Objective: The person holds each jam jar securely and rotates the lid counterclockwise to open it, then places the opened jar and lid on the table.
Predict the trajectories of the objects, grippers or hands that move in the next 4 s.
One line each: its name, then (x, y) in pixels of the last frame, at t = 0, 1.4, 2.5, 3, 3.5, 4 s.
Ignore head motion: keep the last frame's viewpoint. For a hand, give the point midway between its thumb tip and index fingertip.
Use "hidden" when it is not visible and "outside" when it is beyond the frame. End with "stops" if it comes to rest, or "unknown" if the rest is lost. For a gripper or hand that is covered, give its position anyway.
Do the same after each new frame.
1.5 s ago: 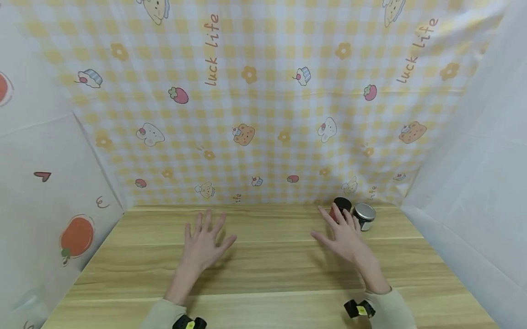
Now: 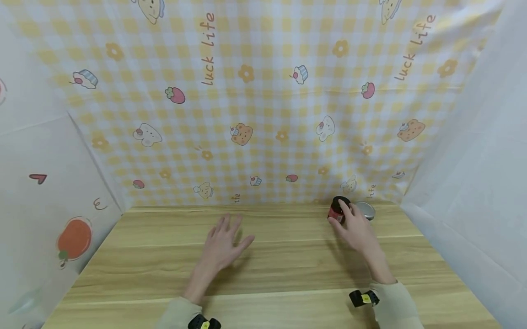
glass jam jar with red label: (336, 213) (335, 214) (335, 218) (336, 221) (334, 226) (330, 226)
black jar lid with white inside: (341, 203) (340, 202) (340, 208) (341, 212) (339, 216) (335, 216)
left hand: (244, 227) (265, 221) (278, 221) (290, 221) (300, 223) (309, 226)
right hand: (334, 210) (338, 200) (339, 209) (338, 212) (336, 216) (332, 218)

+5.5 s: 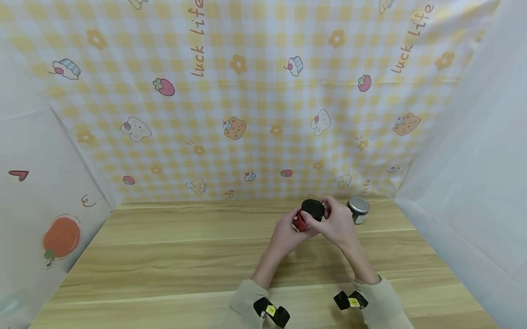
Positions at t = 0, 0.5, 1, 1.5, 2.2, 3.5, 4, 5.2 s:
glass jam jar with red label: (305, 220) (301, 219) (296, 219) (287, 222) (271, 227) (264, 235) (261, 238) (265, 261)
black jar lid with white inside: (312, 208) (309, 206) (303, 206) (292, 208) (276, 213) (269, 221) (267, 225) (268, 238)
left hand: (312, 224) (309, 222) (304, 222) (294, 224) (279, 229) (271, 237) (270, 243) (269, 265)
right hand: (309, 209) (304, 207) (297, 208) (285, 210) (268, 216) (261, 223) (259, 226) (260, 242)

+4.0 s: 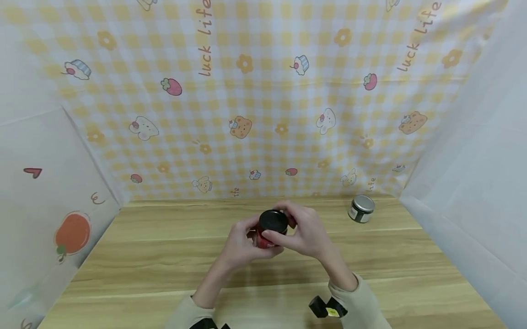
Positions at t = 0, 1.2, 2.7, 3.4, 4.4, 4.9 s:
glass jam jar with red label: (268, 235) (272, 257) (271, 260) (273, 238) stops
black jar lid with white inside: (273, 222) (275, 236) (273, 238) (284, 224) stops
left hand: (276, 240) (276, 262) (273, 265) (284, 245) (275, 234) (278, 237)
right hand: (265, 224) (267, 239) (272, 234) (275, 220) (274, 224) (274, 225)

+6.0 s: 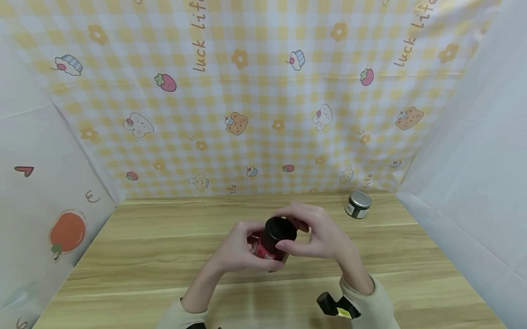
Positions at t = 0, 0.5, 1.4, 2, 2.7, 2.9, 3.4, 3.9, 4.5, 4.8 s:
glass jam jar with red label: (273, 249) (271, 261) (271, 256) (260, 236) (241, 214) (238, 212) (235, 210) (232, 208) (222, 212) (218, 213)
black jar lid with white inside: (281, 229) (279, 240) (283, 228) (283, 215) (277, 207) (274, 206) (270, 204) (264, 209) (256, 207) (251, 210)
left hand: (278, 254) (274, 269) (272, 268) (265, 243) (245, 219) (242, 216) (239, 214) (235, 212) (226, 215) (221, 216)
right hand: (272, 232) (270, 245) (276, 229) (277, 213) (272, 207) (270, 207) (265, 208) (260, 211) (251, 210) (246, 212)

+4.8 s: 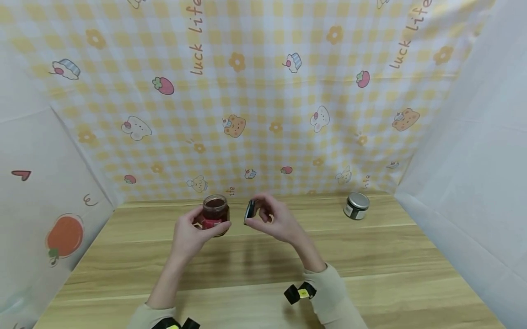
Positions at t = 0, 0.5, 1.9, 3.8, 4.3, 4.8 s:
glass jam jar with red label: (216, 215) (206, 216) (190, 219) (174, 221) (171, 221) (168, 219)
black jar lid with white inside: (249, 212) (242, 213) (220, 229) (202, 231) (197, 227) (195, 226)
left hand: (219, 219) (209, 219) (192, 221) (175, 224) (171, 224) (168, 222)
right hand: (244, 213) (237, 215) (215, 232) (199, 235) (195, 232) (194, 229)

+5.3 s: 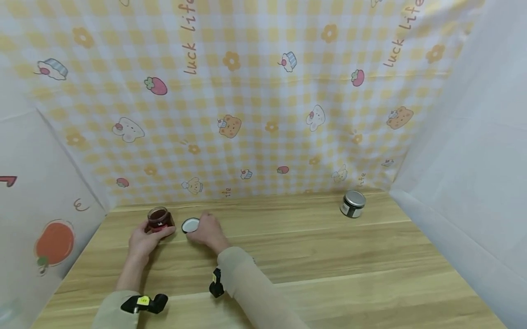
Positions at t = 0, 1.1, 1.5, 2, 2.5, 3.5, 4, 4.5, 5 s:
left hand: (161, 224) (156, 227) (150, 227) (143, 225) (141, 220) (175, 213) (192, 208) (201, 206) (206, 205)
right hand: (191, 229) (190, 231) (191, 235) (191, 230) (195, 222) (223, 207) (243, 203) (262, 201) (276, 197)

